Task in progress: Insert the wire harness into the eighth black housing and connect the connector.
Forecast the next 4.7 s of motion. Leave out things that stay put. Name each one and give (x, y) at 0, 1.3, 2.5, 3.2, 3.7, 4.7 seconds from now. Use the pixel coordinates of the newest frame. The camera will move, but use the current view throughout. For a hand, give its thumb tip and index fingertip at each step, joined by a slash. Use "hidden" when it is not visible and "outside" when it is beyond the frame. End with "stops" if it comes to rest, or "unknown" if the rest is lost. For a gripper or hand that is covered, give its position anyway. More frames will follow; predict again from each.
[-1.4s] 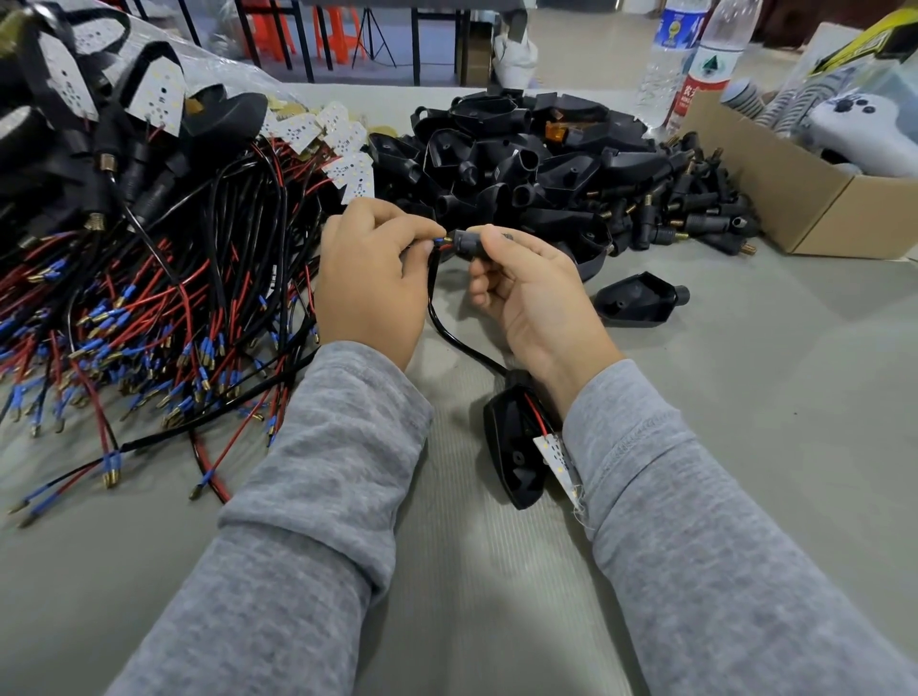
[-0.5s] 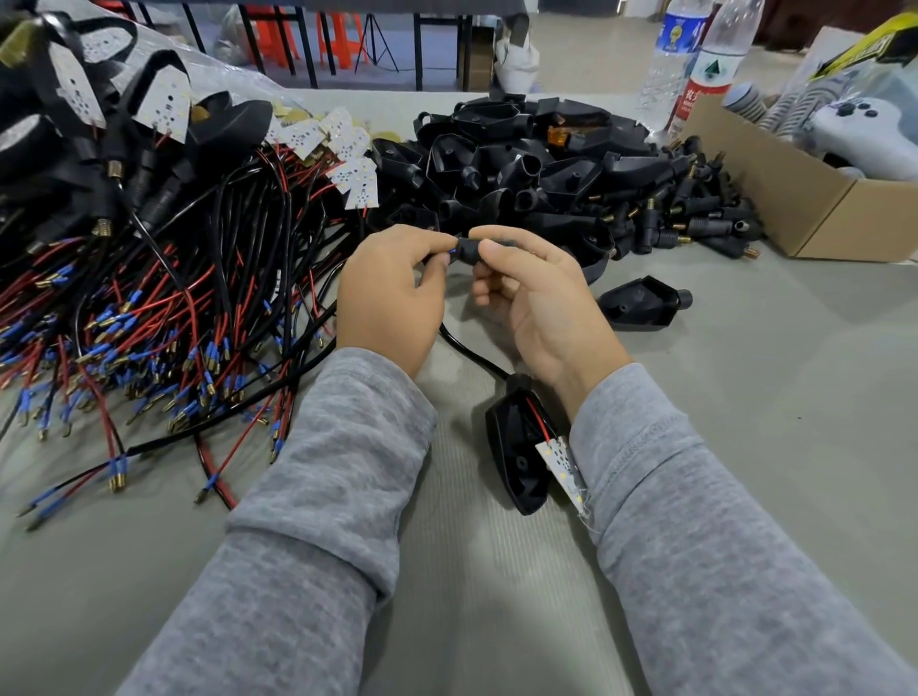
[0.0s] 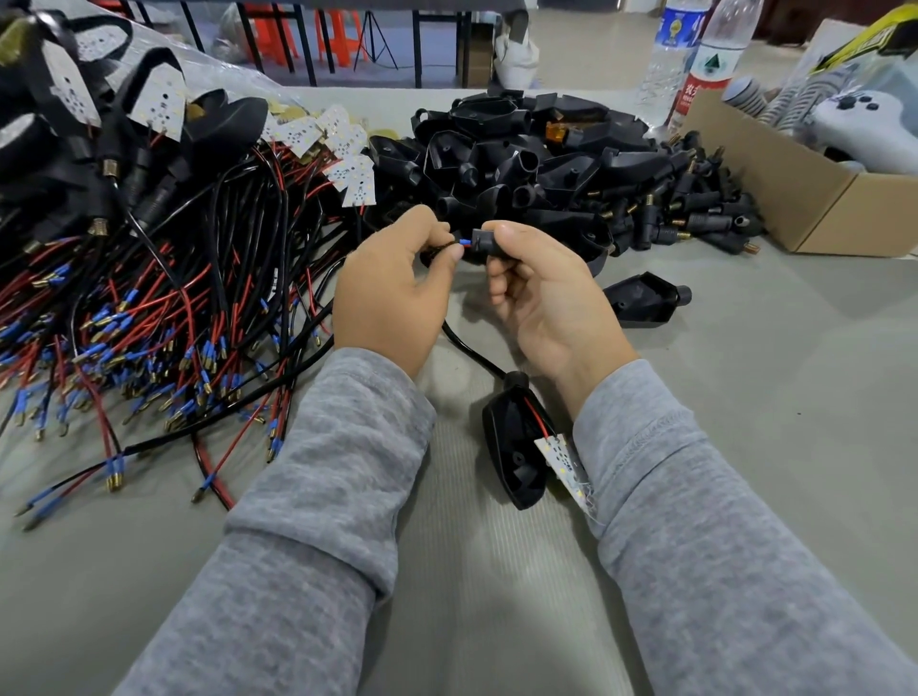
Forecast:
black stem connector with metal thread: (489, 243) (511, 232) (497, 243) stops
left hand: (452, 243)/(451, 249) (467, 236)/(484, 225) (465, 245)/(475, 251) (462, 250)/(474, 252) (469, 251)/(475, 253) (461, 268)/(477, 242)
right hand: (493, 233)/(479, 230) (521, 206)/(495, 221) (499, 217)/(476, 234) (505, 214)/(476, 225) (511, 207)/(479, 226) (515, 214)/(501, 240)

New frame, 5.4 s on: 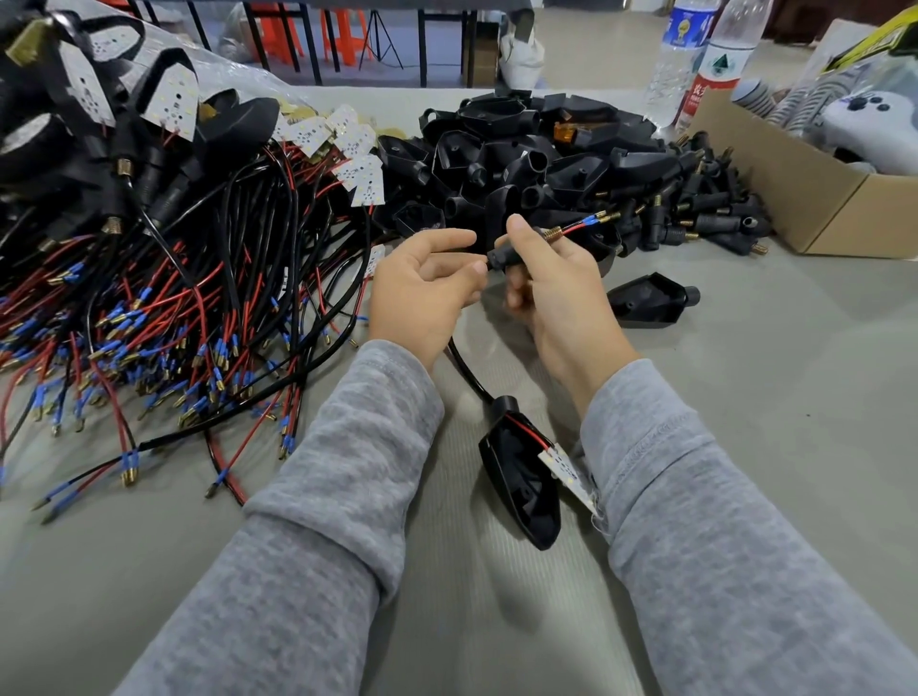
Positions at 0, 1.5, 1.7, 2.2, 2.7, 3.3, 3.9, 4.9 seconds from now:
black lamp housing with wired LED board: (519, 478) (471, 469) (470, 466) (468, 460) (467, 461) (464, 467) (433, 416) (438, 306)
black stem connector with metal thread: (508, 257) (496, 244) (482, 250) (477, 253) (467, 258) (496, 268) (503, 284) (536, 246)
left hand: (477, 265)/(476, 239) (450, 260)/(477, 236) (428, 222)/(466, 249) (452, 243)/(462, 280) (440, 253)/(467, 280) (469, 265)/(493, 295) (484, 275)/(499, 316) (457, 257)/(478, 246)
right hand: (511, 220)/(497, 247) (481, 242)/(479, 265) (466, 251)/(464, 264) (547, 212)/(515, 216) (498, 242)/(487, 235) (534, 220)/(526, 220) (593, 207)/(566, 208) (592, 205)/(576, 210)

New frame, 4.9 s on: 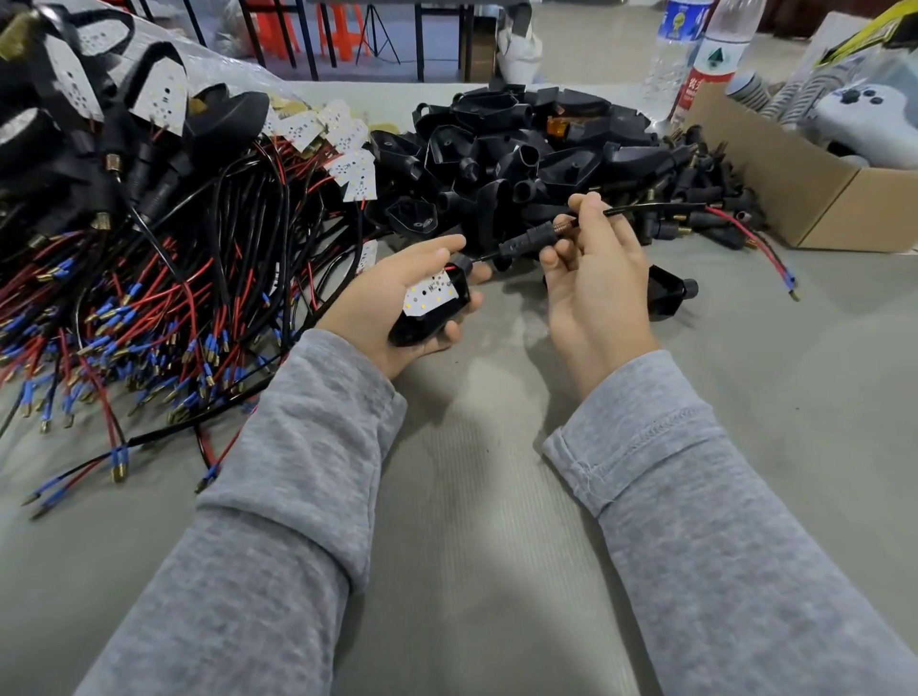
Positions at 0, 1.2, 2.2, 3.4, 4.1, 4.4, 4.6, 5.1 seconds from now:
black lamp housing with wired LED board: (430, 301) (436, 309) (428, 315) (421, 305) (2, 67) outside (13, 14) (68, 69)
black stem connector with metal thread: (528, 241) (534, 238) (509, 250) (473, 237) (195, 128) (78, 44) (59, 87) (85, 124)
left hand: (448, 252)/(469, 241) (460, 289)/(493, 249) (459, 300)/(503, 262) (441, 293)/(474, 258) outside outside outside (257, 153)/(291, 126)
right hand: (583, 200)/(567, 204) (591, 208)/(555, 217) (569, 206)/(545, 219) (508, 245)/(504, 212) (167, 158)/(156, 148) (43, 77)/(28, 78) (34, 121)/(32, 112) (293, 202)/(254, 208)

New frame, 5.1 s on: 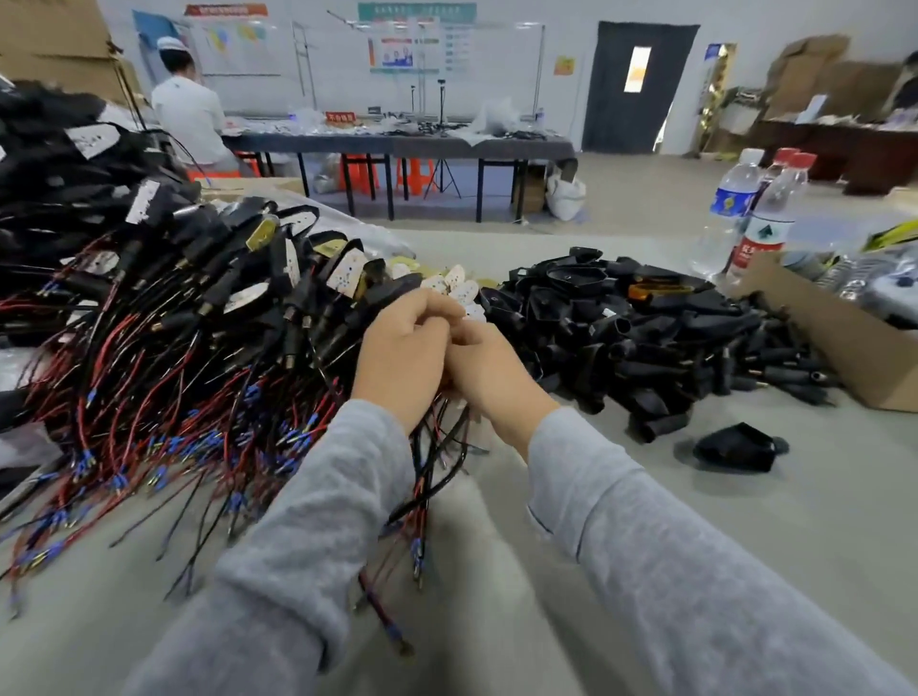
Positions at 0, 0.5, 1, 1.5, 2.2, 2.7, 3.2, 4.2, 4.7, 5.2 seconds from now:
wire harness with white LED board: (476, 329) (476, 331) (512, 364) (588, 388) (703, 388) (652, 411) (627, 399) (688, 390) stops
black plastic lamp housing: hidden hidden hidden hidden (559, 414) (538, 411) (554, 421) (575, 390) (583, 385) (610, 392)
left hand: (434, 329)/(467, 316) (501, 423)/(501, 403) (501, 401)/(500, 383) (567, 406)/(569, 400) (542, 382)/(551, 381) (536, 424)/(505, 381) (544, 423)/(540, 415) (542, 386)/(554, 392) (547, 403)/(560, 385) (582, 426)/(603, 411)
right hand: (445, 359)/(418, 364) (563, 432)/(548, 432) (570, 422)/(551, 432) (582, 402)/(565, 393) (666, 370)/(659, 400) (654, 367)/(622, 412) (554, 465)/(558, 464) (626, 395)/(632, 391) (629, 393)/(626, 390) (601, 403)/(595, 404)

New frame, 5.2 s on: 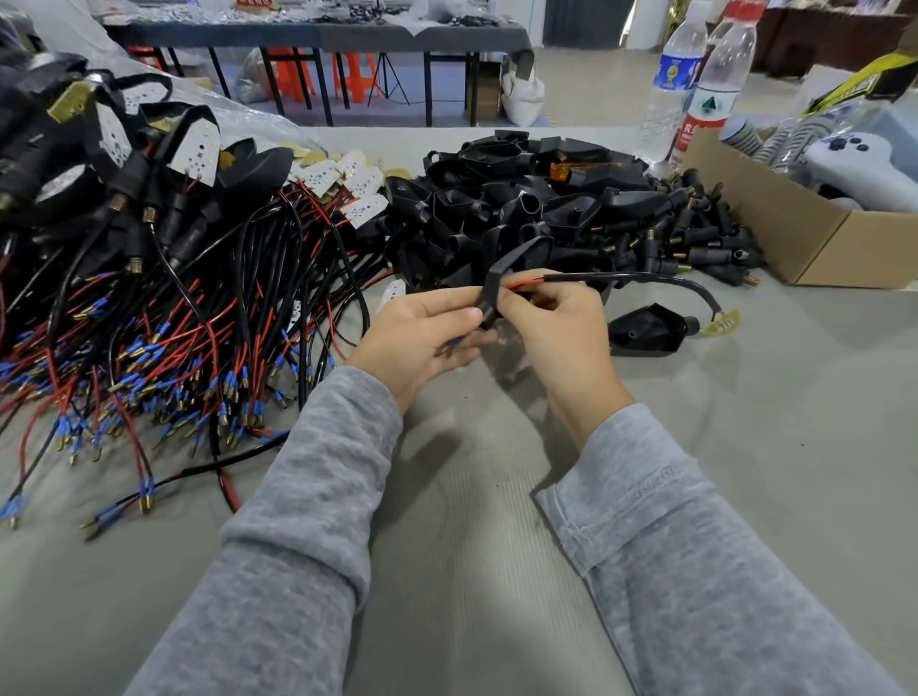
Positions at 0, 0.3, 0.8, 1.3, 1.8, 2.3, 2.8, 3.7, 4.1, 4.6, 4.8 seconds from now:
wire harness with white LED board: (595, 277) (589, 249) (582, 269) (522, 381) (516, 390) (485, 413) (472, 411) (482, 429) (482, 432) (504, 303) (596, 264)
black plastic lamp housing: (505, 273) (493, 265) (535, 279) (526, 317) (529, 329) (491, 352) (500, 340) (459, 297) (447, 299) (370, 282) (451, 309)
left hand: (478, 314)/(496, 294) (486, 316)/(496, 313) (506, 392)/(551, 381) (531, 385)/(519, 399) (542, 358)/(543, 388) (511, 351)/(516, 363) (505, 342)/(519, 353) (464, 283)/(479, 278) (464, 283)/(466, 286) (370, 262)/(373, 256) (437, 309)/(436, 289)
right hand: (497, 288)/(488, 287) (516, 270)/(497, 262) (536, 263)/(528, 243) (537, 248)/(497, 258) (550, 249)/(499, 254) (567, 245)/(520, 242) (541, 258)/(533, 266) (461, 308)/(482, 279) (462, 301)/(481, 295) (456, 298)/(437, 265) (546, 261)/(519, 267)

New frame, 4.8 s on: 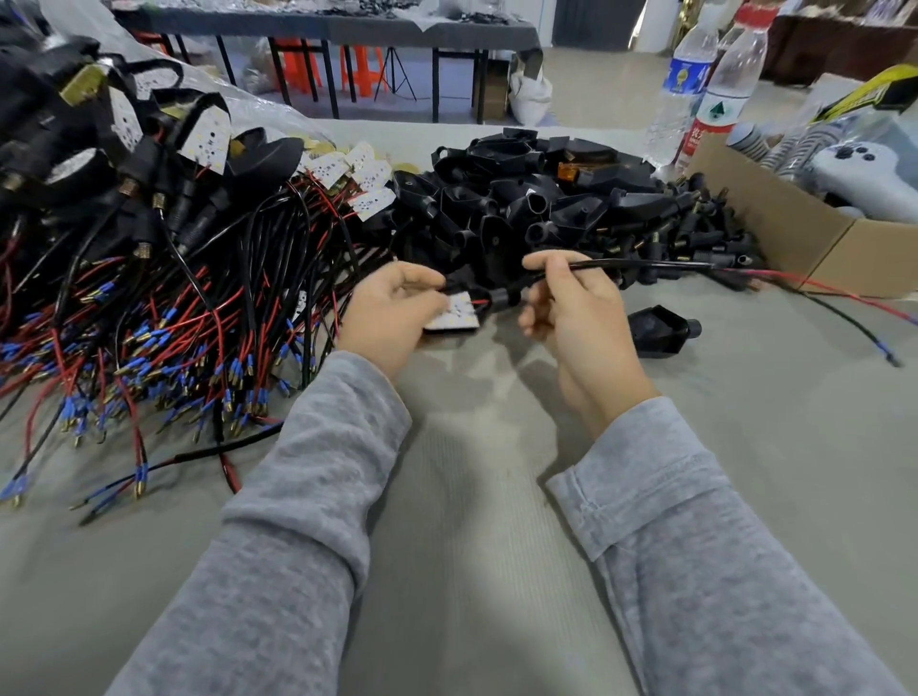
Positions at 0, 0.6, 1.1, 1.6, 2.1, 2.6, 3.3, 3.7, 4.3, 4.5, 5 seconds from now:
wire harness with white LED board: (602, 264) (482, 300) (431, 362) (423, 378) (424, 388) (418, 433) (409, 463) stops
black plastic lamp housing: (456, 304) (506, 457) (502, 476) (503, 508) (504, 528) (521, 540) (527, 568) (528, 568) (529, 576) stops
black stem connector with metal thread: hidden hidden hidden (640, 254) (585, 208) (483, 253) (534, 258) (511, 269) (505, 276) (509, 274) (514, 276)
left hand: (443, 303)/(442, 283) (457, 253)/(492, 264) (432, 293)/(451, 271) (430, 274)/(451, 263) (432, 270)/(455, 267) (432, 276)/(457, 279) (459, 275)/(478, 273) (468, 277)/(475, 274) (440, 263)/(445, 265) (440, 266)/(446, 267) (432, 264)/(437, 265)
right hand: (553, 260)/(525, 265) (469, 307)/(463, 347) (601, 240)/(583, 244) (630, 267)/(627, 258) (589, 227)/(593, 221) (482, 274)/(465, 258) (499, 263)/(502, 247) (492, 268)/(505, 246) (493, 279)/(506, 254) (510, 270)/(518, 249) (492, 280)/(512, 247)

